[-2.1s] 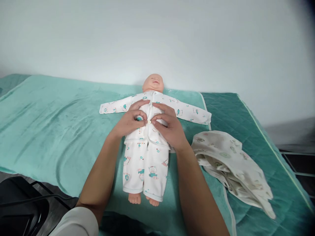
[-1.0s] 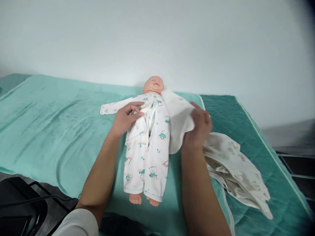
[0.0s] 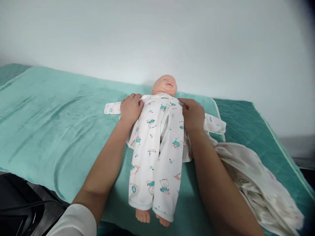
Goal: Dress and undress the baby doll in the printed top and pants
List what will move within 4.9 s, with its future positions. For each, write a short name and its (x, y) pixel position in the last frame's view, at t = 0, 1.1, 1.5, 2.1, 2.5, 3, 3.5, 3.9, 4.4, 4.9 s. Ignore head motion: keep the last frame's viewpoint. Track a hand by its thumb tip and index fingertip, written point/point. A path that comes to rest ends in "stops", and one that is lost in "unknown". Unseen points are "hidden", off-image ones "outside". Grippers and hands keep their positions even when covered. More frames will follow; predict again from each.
baby doll: (160, 128) (159, 126) (163, 126) (172, 127) (166, 128) (159, 123) (159, 124) (158, 123) (150, 120) (150, 120)
white top with teal print: (185, 128) (186, 116) (131, 129) (138, 128) (137, 130) (197, 144) (205, 136) (210, 135) (215, 135) (217, 137)
left hand: (140, 101)/(142, 98) (133, 100)/(134, 100) (129, 98)/(133, 96) (128, 106)/(133, 101) (136, 106)/(137, 98) (124, 103)/(127, 97) (135, 105)/(141, 93) (189, 112)/(185, 112) (181, 110)/(183, 106) (185, 109)/(186, 108)
right hand: (185, 107)/(176, 100) (138, 106)/(135, 104) (145, 104)/(143, 102) (154, 96)/(159, 97) (149, 103)/(146, 100) (183, 105)/(179, 99) (196, 115)/(193, 104) (193, 112)/(192, 107) (201, 112)/(197, 111) (202, 112)/(196, 111)

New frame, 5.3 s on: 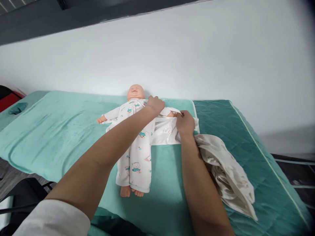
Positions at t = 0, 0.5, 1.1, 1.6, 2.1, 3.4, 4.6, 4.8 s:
baby doll: (133, 123) (129, 123) (133, 123) (128, 126) (126, 126) (123, 127) stops
white top with teal print: (164, 130) (163, 129) (164, 129) (157, 131) stops
white pants with teal print: (136, 152) (136, 152) (136, 152) (136, 152) (131, 145) (130, 149) (130, 151) (129, 152)
left hand: (157, 109)/(161, 106) (152, 108)/(157, 104) (159, 112)/(163, 108) (126, 109)/(128, 106) (130, 112)/(128, 109) (131, 115)/(131, 117) (130, 114)/(129, 118) (128, 113)/(127, 117)
right hand: (179, 114)/(177, 113) (178, 114)/(178, 111) (179, 119)/(176, 107) (158, 115)/(156, 109) (145, 119)/(148, 108) (138, 125)/(144, 111) (139, 125)/(148, 127) (145, 124)/(151, 129)

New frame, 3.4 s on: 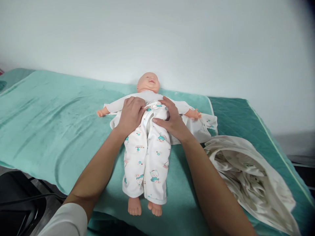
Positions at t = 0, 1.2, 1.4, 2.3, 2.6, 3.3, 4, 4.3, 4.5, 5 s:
white pants with teal print: (147, 151) (146, 153) (146, 154) (145, 153) (146, 158) (144, 157) (145, 141) (145, 144) (145, 146) (144, 148)
left hand: (146, 106)/(144, 110) (144, 105)/(140, 110) (141, 103)/(137, 109) (133, 105)/(127, 116) (131, 128)/(127, 133) unknown
right hand: (152, 120)/(159, 102) (157, 120)/(165, 123) (168, 119)/(171, 126) (159, 127)/(172, 133) (162, 126)/(170, 131) (152, 147)/(159, 137) (155, 125)/(162, 125) (157, 125)/(162, 126) (160, 126)/(163, 128) (156, 135)/(162, 142)

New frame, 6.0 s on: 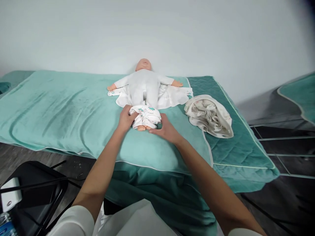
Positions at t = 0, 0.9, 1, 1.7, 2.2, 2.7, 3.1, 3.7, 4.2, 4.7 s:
baby doll: (144, 88) (144, 88) (144, 88) (144, 88) (144, 88) (142, 90) (145, 91) (104, 83) (89, 88) (88, 89)
white top with teal print: (166, 96) (166, 96) (166, 96) (166, 96) (166, 96) (166, 96) (166, 96) (166, 96) (166, 96) (147, 96)
white pants with teal print: (146, 117) (147, 137) (148, 145) (159, 143) (130, 105) (124, 120) (123, 119) (123, 119) (123, 119) (123, 123)
left hand: (138, 112)/(135, 112) (132, 133)/(138, 110) (134, 147)/(142, 111) (99, 69)/(86, 76) (144, 100)/(135, 81) (127, 101)/(123, 96) (141, 89)/(141, 93) (95, 80)/(102, 87) (82, 90)/(86, 96) (126, 108)/(125, 102)
right hand: (149, 128)/(154, 117) (166, 126)/(158, 133) (160, 137)/(159, 135) (208, 121)/(211, 119) (138, 32)/(142, 64) (140, 82)/(143, 73) (145, 71)/(154, 69) (107, 65)/(111, 68) (105, 71)/(112, 77) (142, 85)/(142, 84)

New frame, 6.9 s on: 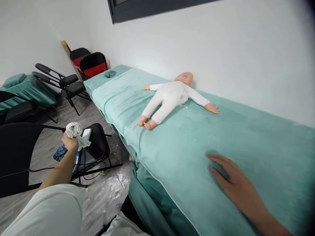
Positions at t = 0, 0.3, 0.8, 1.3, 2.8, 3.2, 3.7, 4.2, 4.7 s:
white top with teal print: (75, 133) (87, 144) (87, 144) (93, 139) stops
white pants with teal print: (73, 130) (82, 146) (80, 146) (88, 141) stops
cream printed top: outside outside outside outside (312, 180) (289, 172) (291, 161) (314, 178) (309, 171)
cream printed pants: hidden hidden hidden outside (296, 157) outside outside outside outside
left hand: (75, 137)/(69, 131) (85, 151)/(85, 141) (90, 150)/(92, 141) (107, 135)/(103, 124) (256, 129)/(256, 135) (240, 122)/(252, 128) (246, 122)/(249, 124) (294, 156)/(283, 140) (267, 139)/(255, 129)
right hand: (211, 168)/(208, 159) (211, 169)/(208, 162) (211, 169)/(207, 162) (251, 186)/(244, 175) (257, 155)/(287, 139) (285, 161)/(297, 153) outside outside outside

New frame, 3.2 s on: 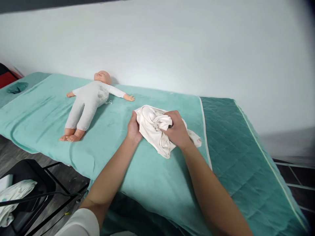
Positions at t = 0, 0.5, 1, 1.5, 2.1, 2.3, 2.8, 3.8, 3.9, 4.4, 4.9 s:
cream printed top: (157, 133) (154, 126) (159, 132) (160, 128) (160, 128) (160, 128) (162, 143) (146, 130) (147, 131) (153, 143) (146, 141)
cream printed pants: (164, 122) (208, 116) (177, 115) (214, 138) (220, 163) (223, 164) (227, 172) stops
left hand: (136, 108)/(145, 109) (136, 108)/(142, 108) (157, 121)/(155, 112) (148, 115)/(145, 110) (149, 113)/(147, 110) (148, 112)/(145, 110) (167, 128)/(170, 124) (106, 110)/(115, 101) (106, 109)/(114, 102) (115, 110)/(116, 112) (133, 127)/(138, 122)
right hand: (159, 125)/(162, 118) (216, 109)/(194, 101) (167, 118)/(175, 107) (208, 124)/(216, 123) (214, 148)/(218, 144) (211, 151)/(217, 143) (168, 123)/(159, 111) (191, 113)/(180, 105) (202, 117)/(187, 108) (219, 117)/(203, 114) (152, 128)/(153, 122)

